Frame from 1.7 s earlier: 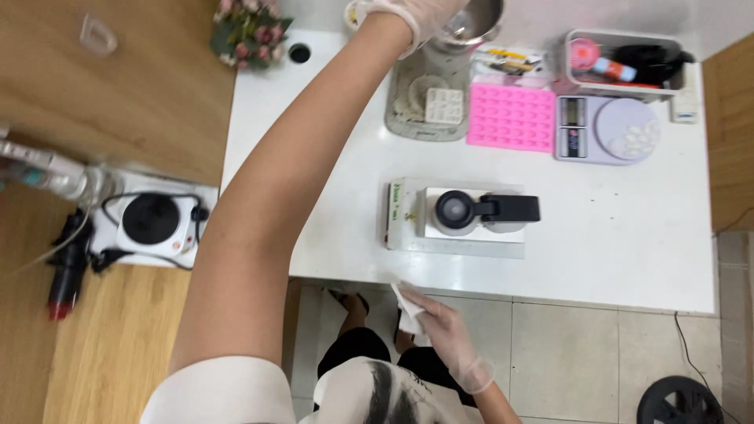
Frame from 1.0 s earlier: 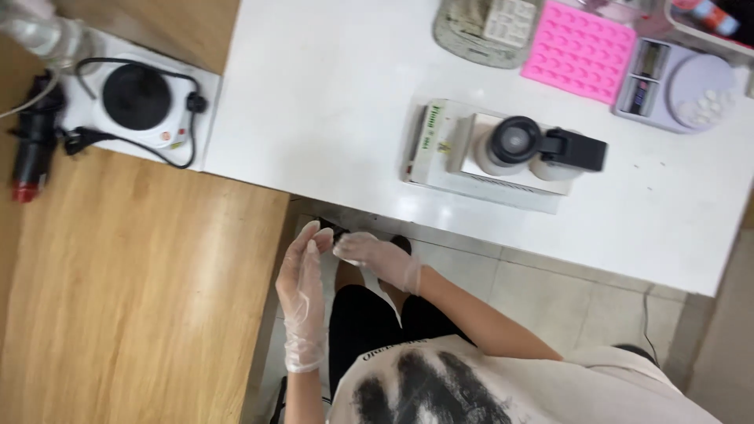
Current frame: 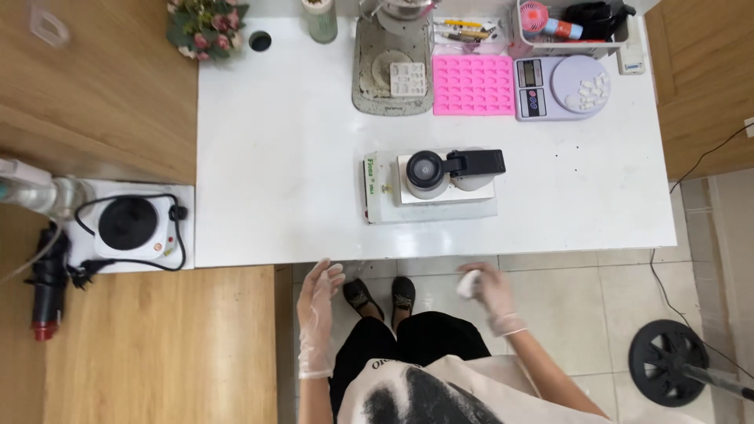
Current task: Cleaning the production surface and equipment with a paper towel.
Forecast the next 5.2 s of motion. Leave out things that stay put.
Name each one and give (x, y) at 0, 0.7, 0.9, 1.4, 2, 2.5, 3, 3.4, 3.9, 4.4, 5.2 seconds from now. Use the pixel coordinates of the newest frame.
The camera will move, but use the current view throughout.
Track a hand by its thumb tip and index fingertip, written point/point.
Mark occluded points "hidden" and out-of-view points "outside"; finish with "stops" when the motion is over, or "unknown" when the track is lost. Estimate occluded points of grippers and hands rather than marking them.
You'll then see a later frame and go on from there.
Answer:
white paper towel: (469, 284) (494, 201) hidden hidden hidden hidden hidden hidden hidden hidden (313, 110)
white Fiona machine with black top: (432, 185) (432, 190) (434, 185) (437, 181) (400, 181) (305, 174) (238, 149) (219, 140) (216, 134) (205, 122) (200, 117)
left hand: (325, 274)/(328, 259) (367, 176)/(365, 184) (370, 168)/(364, 183) (375, 162)/(367, 181) (334, 174)/(334, 197) (244, 199)/(265, 216) (196, 196)/(231, 212) (191, 195)/(227, 204) (193, 193)/(229, 203) (192, 185)/(224, 195) (191, 181)/(220, 185)
right hand: (482, 277)/(464, 271) (492, 187)/(484, 200) (486, 180)/(481, 200) (490, 187)/(481, 190) (453, 171)/(446, 176) (348, 131)/(352, 144) (255, 93)/(272, 106) (226, 86)/(251, 96) (221, 82)/(236, 87) (200, 65)/(204, 65) (312, 98)/(309, 87)

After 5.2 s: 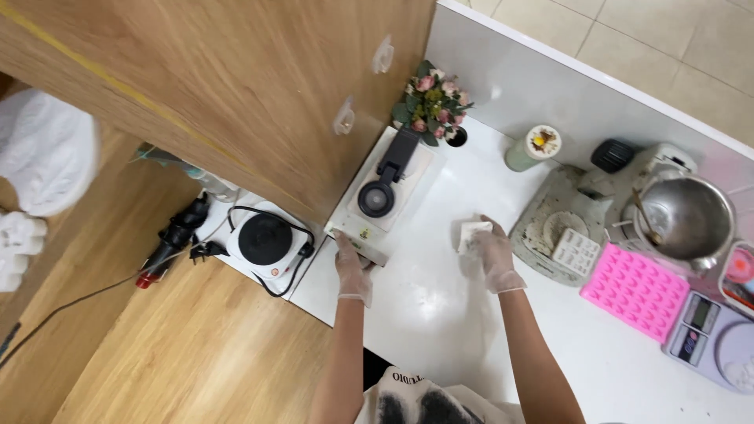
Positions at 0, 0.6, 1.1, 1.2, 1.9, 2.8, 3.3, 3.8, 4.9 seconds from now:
white paper towel: (472, 236) (486, 172) (422, 338) (437, 312) (496, 380) (580, 315) (561, 315) (535, 305) (515, 309)
left hand: (336, 232)/(349, 239) (358, 329)/(358, 328) (348, 386)/(349, 380) (347, 399)/(348, 393) outside outside outside outside outside
right hand: (481, 230)/(481, 212) (488, 190)/(478, 171) (437, 348)/(413, 344) (457, 325)/(425, 314) (516, 403)/(489, 386) (573, 331)/(573, 303) (565, 333)/(562, 309) (549, 321)/(538, 301) (505, 321)/(506, 305)

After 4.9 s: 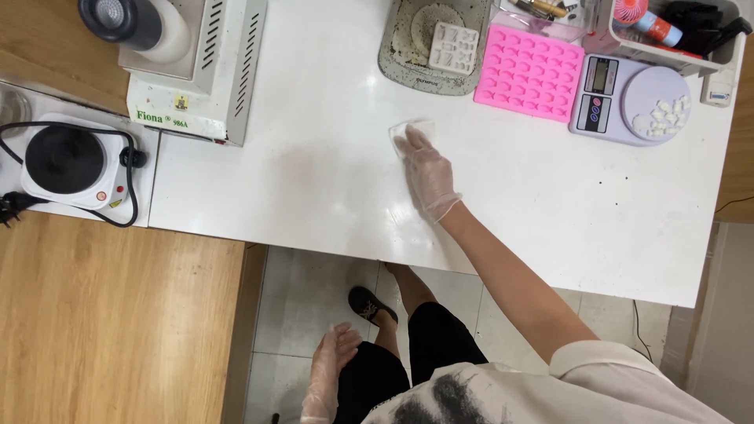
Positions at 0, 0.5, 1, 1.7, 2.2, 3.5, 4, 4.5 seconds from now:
white paper towel: (411, 135) (419, 101) (403, 208) (416, 211) (389, 255) (458, 234) (519, 222) (530, 192)
left hand: (333, 329)/(349, 325) (332, 304)/(376, 310) (347, 232)/(396, 264) (348, 231)/(405, 261) (345, 227)/(399, 243) (345, 213)/(395, 256) outside outside
right hand: (406, 153)/(400, 136) (420, 122)/(401, 105) (414, 228)/(392, 220) (422, 229)/(403, 211) (405, 266)/(388, 248) (477, 243)/(466, 225) (541, 234)/(531, 211) (549, 206)/(544, 181)

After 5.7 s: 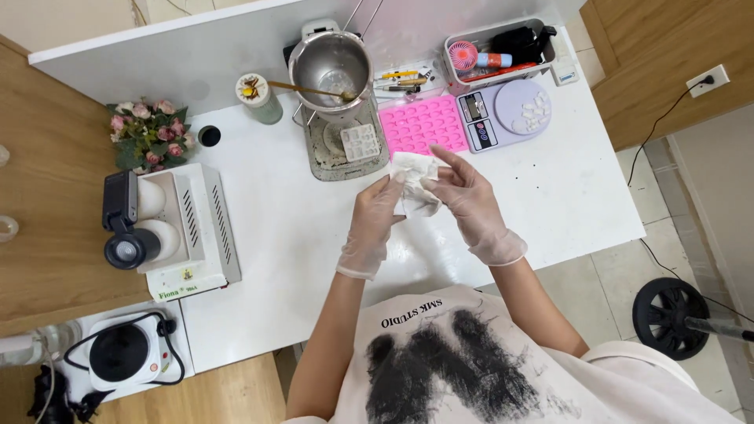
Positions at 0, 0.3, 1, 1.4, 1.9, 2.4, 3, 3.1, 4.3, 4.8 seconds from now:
white paper towel: (415, 183) (399, 187) (420, 190) (415, 197) (407, 231) (416, 242) (442, 265) (451, 264) (581, 172) (604, 196)
left hand: (403, 176)/(411, 178) (378, 179)/(392, 180) (396, 197)/(403, 189) (388, 203)/(388, 188) (367, 213)/(422, 220) (396, 225)/(425, 216) (428, 252)/(449, 240) (432, 251)/(452, 237) (491, 333)/(487, 327) (475, 360)/(469, 356)
right hand: (429, 186)/(433, 151) (411, 218)/(424, 171) (421, 217)/(449, 179) (465, 188)/(447, 175) (416, 243)/(426, 241) (422, 251)/(420, 234) (453, 259)/(462, 253) (460, 261)/(458, 257) (584, 181)/(580, 162) (605, 208)/(600, 190)

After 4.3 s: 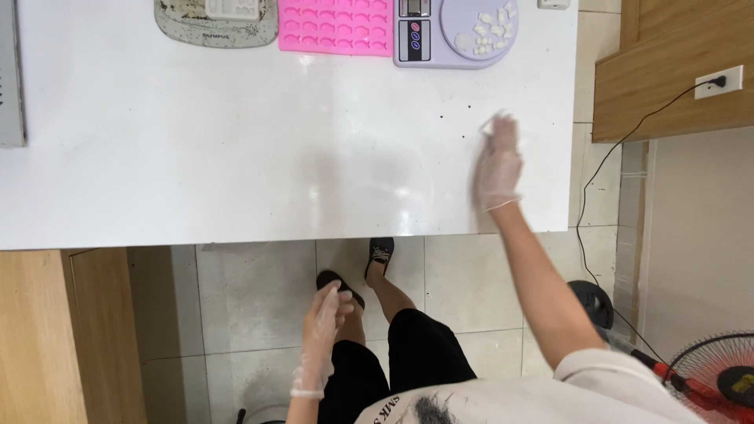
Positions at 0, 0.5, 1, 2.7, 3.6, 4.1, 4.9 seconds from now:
white paper towel: (495, 125) (516, 164) (487, 203) (452, 104) (377, 77) (251, 142) (200, 74)
left hand: (333, 294)/(341, 287) (317, 319)/(321, 314) (307, 331)/(312, 326) unknown
right hand: (494, 137)/(499, 113) (512, 179)/(516, 156) (491, 217)/(484, 191) (467, 128)/(452, 105) (364, 88)/(370, 65) (272, 155)/(254, 126) (201, 97)/(188, 63)

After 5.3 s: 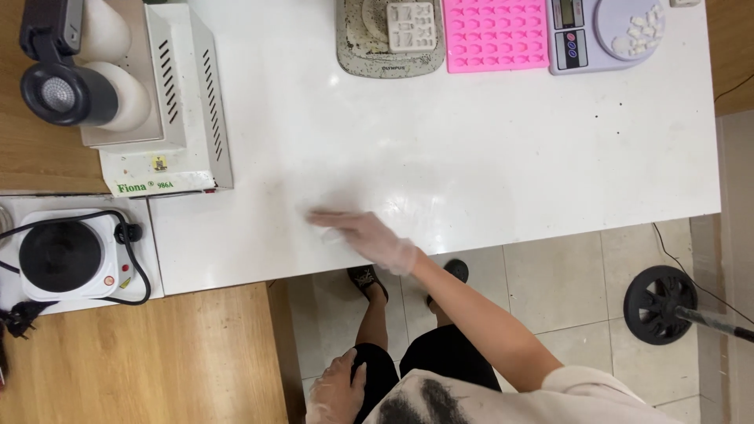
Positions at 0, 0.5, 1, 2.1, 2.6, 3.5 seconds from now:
white paper towel: (328, 226) (415, 142) (488, 187) (396, 260) (495, 193) (407, 210)
left hand: (364, 368)/(351, 354) (377, 354)/(377, 338) (368, 377)/(360, 363) (399, 382)/(388, 366) (411, 389)/(395, 374) (414, 376)/(398, 363)
right hand: (348, 225)/(322, 201) (425, 157)/(423, 135) (481, 212)/(477, 186) (424, 274)/(396, 256) (500, 218)/(495, 194) (446, 216)/(413, 194)

